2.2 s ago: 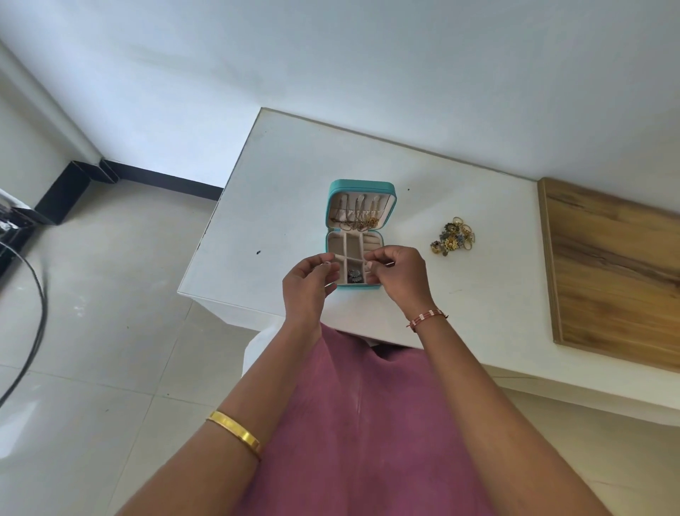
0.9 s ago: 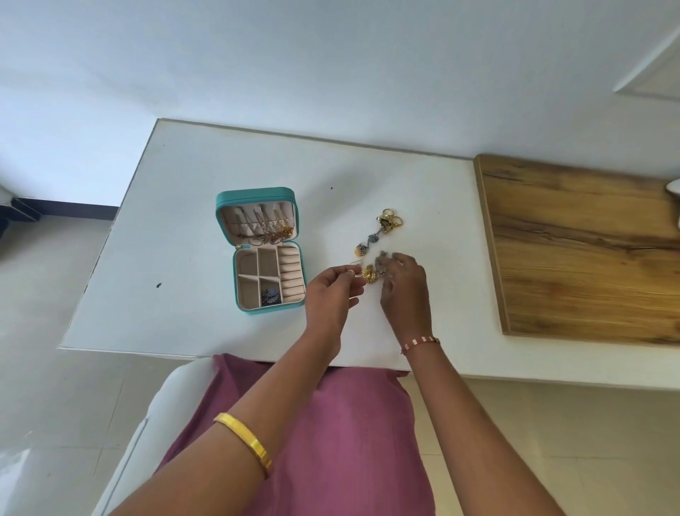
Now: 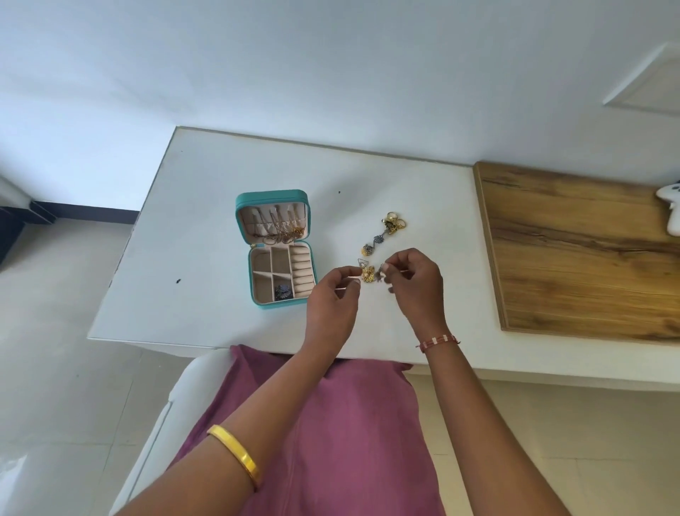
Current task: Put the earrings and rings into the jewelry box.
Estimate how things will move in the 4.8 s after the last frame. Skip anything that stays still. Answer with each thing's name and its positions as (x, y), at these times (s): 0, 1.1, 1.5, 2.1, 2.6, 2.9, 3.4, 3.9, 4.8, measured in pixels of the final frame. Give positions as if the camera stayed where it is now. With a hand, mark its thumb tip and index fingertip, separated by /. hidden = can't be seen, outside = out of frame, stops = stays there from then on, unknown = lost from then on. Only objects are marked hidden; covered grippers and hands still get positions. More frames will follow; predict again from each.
silver dangling earring: (380, 275) (348, 285) (350, 271) (321, 275) (249, 274) (231, 275) (241, 281) (256, 277) (259, 287)
silver dangling earring: (378, 239) (378, 239) (375, 245) (353, 241) (291, 263) (248, 281) (248, 281) (258, 277) (262, 284)
left hand: (353, 280)/(365, 272) (344, 262)/(349, 264) (345, 254)/(350, 242) (320, 254)/(326, 244) (250, 260)/(254, 246) (226, 261)/(231, 248) (240, 280)/(245, 266) (232, 276)/(230, 262) (328, 294)/(340, 284)
right hand: (386, 267)/(385, 267) (388, 251)/(377, 244) (388, 238)/(381, 235) (372, 228)/(363, 222) (305, 247)/(293, 242) (270, 263)/(260, 262) (256, 274)/(255, 262) (260, 266)/(259, 260) (369, 279)/(367, 272)

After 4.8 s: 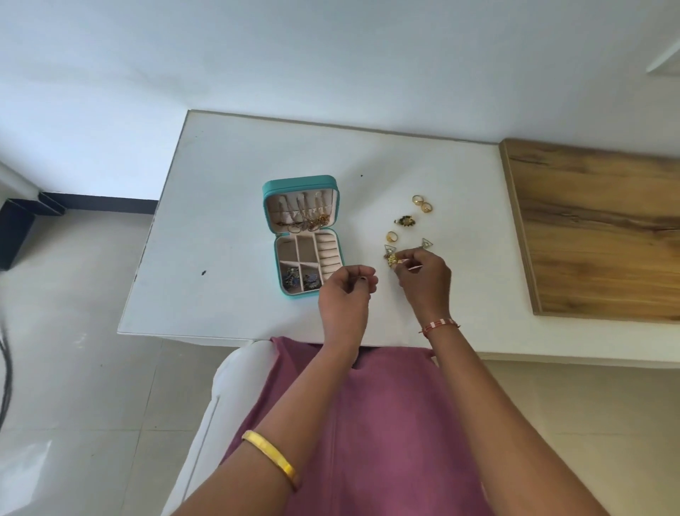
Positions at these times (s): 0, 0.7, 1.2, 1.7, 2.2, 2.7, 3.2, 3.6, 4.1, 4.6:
gold and green earring: (393, 260) (384, 262) (375, 264) (368, 258) (370, 256) (337, 274) (288, 288) (291, 261) (294, 262) (304, 245)
gold and green earring: (406, 221) (406, 221) (406, 221) (406, 221) (404, 225) (392, 238) (336, 268) (308, 252) (305, 253) (306, 242)
left hand: (361, 283)/(374, 273) (364, 287)/(377, 276) (360, 264)/(378, 256) (360, 252)/(369, 249) (367, 257)/(370, 246) (347, 277)/(349, 265) (288, 287)/(281, 277) (291, 263)/(290, 256) (294, 265)/(293, 258) (285, 258)/(290, 243)
right hand: (398, 266)/(395, 258) (412, 259)/(404, 256) (384, 262)/(380, 253) (423, 230)/(416, 223) (407, 232)/(410, 218) (392, 241)/(390, 224) (341, 271)/(337, 260) (314, 249)/(313, 243) (311, 244)/(307, 241) (311, 237)/(310, 230)

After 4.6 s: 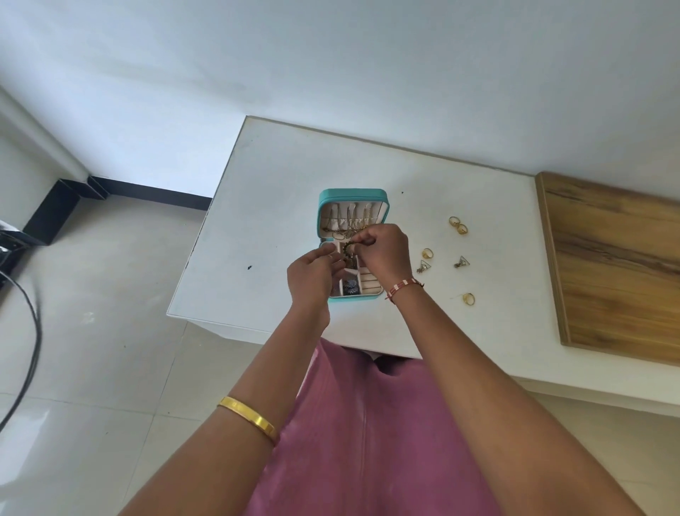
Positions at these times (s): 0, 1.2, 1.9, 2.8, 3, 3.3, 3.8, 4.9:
gold ring: (427, 253) (429, 256) (391, 278) (365, 255) (365, 256) (363, 258) (375, 254) (375, 254)
gold ring: (469, 299) (469, 299) (469, 299) (469, 299) (469, 299) (469, 299) hidden (436, 286)
left hand: (331, 262)/(337, 249) (409, 280)/(419, 270) (385, 284)/(391, 277) (313, 282)/(308, 258) (315, 284)/(314, 264) (314, 283)/(320, 264) (322, 280)/(330, 259) (415, 285)/(417, 269)
right hand: (355, 245)/(353, 239) (436, 258)/(431, 259) (391, 284)/(392, 281) (373, 254)/(370, 252) (372, 253)/(369, 254) (381, 264)/(367, 255) (435, 275)/(429, 269) (437, 286)/(433, 285)

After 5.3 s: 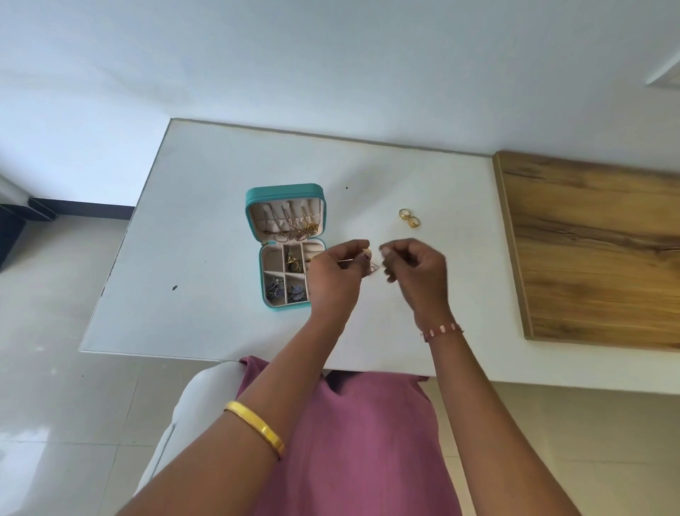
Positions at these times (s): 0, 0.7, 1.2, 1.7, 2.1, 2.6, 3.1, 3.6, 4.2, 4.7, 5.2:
gold ring: (367, 251) (360, 252) (335, 309) (316, 316) (281, 296) (283, 300) (281, 300) (284, 297) (316, 271) stops
gold ring: (405, 214) (402, 220) (350, 293) (334, 298) (322, 272) (315, 269) stops
gold ring: (413, 221) (407, 225) (391, 250) (374, 278) (359, 303) (359, 303) (359, 303) hidden hidden hidden hidden
left hand: (361, 256)/(369, 245) (353, 251)/(360, 241) (330, 307)/(333, 296) (312, 314)/(313, 306) (276, 293)/(278, 283) (278, 300)/(282, 289) (277, 301)/(281, 289) (279, 303)/(281, 285) (266, 299)/(272, 281) (259, 301)/(262, 283) (256, 302)/(263, 282)
right hand: (386, 250)/(381, 250) (415, 226)/(406, 219) (357, 296)/(352, 293) (340, 299)/(331, 298) (323, 269)/(322, 271) (317, 261)/(314, 266) (317, 263)/(319, 263) (288, 303)/(287, 295) (323, 275)/(321, 264) (322, 277)/(322, 272) (316, 276)/(326, 275)

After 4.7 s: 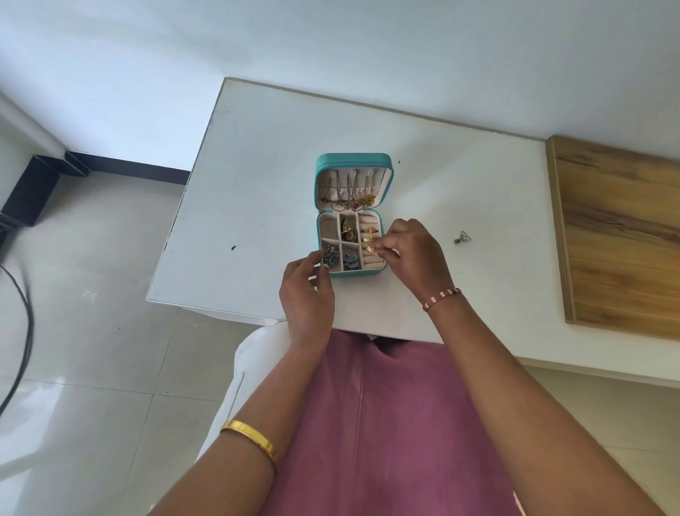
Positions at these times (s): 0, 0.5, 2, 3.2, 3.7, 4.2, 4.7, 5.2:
gold ring: hidden hidden (411, 277) (374, 264) (375, 250) (372, 254) (373, 256) (377, 251)
left hand: (316, 267)/(319, 249) (313, 267)/(319, 249) (343, 272)/(351, 256) (362, 274)/(366, 262) (326, 271)/(325, 252) (319, 272)/(320, 253) stops
right hand: (376, 248)/(375, 244) (369, 246)/(380, 246) (414, 274)/(413, 274) (384, 263)/(378, 254) (393, 265)/(385, 258) (391, 270)/(379, 266) (388, 272)/(380, 268) (403, 258)/(392, 250)

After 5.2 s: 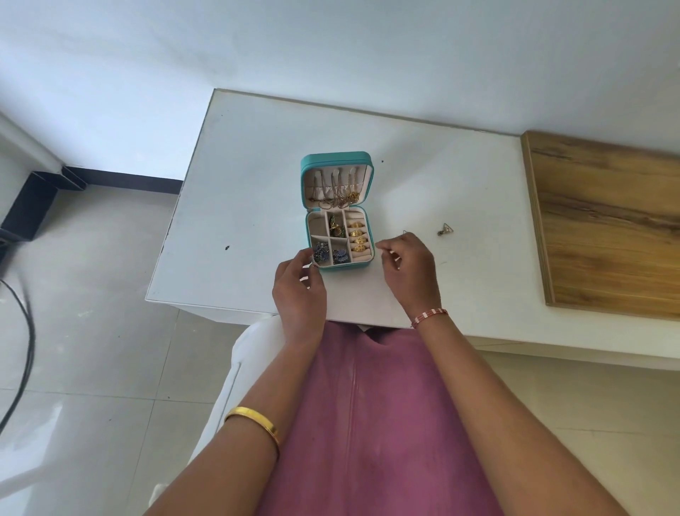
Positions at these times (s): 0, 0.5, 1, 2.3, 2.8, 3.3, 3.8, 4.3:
small triangle earring: (407, 236) (407, 236) (404, 244) (392, 280) (400, 252) (389, 254) (377, 257) (364, 272)
small triangle earring: (445, 230) (445, 230) (445, 230) (445, 230) (445, 230) (428, 238) (407, 248) (386, 269)
left hand: (309, 266)/(309, 246) (363, 252)/(367, 238) (380, 260)/(386, 248) (382, 272)/(396, 261) (398, 255)/(403, 248) (401, 249)/(401, 239) (378, 259)/(381, 247) (360, 270)/(364, 257)
right hand: (387, 250)/(378, 244) (418, 246)/(416, 232) (403, 245)/(402, 248) (389, 273)/(395, 271) (430, 241)/(424, 236) (444, 250)/(426, 247) (407, 255)/(405, 248) (389, 268)/(389, 262)

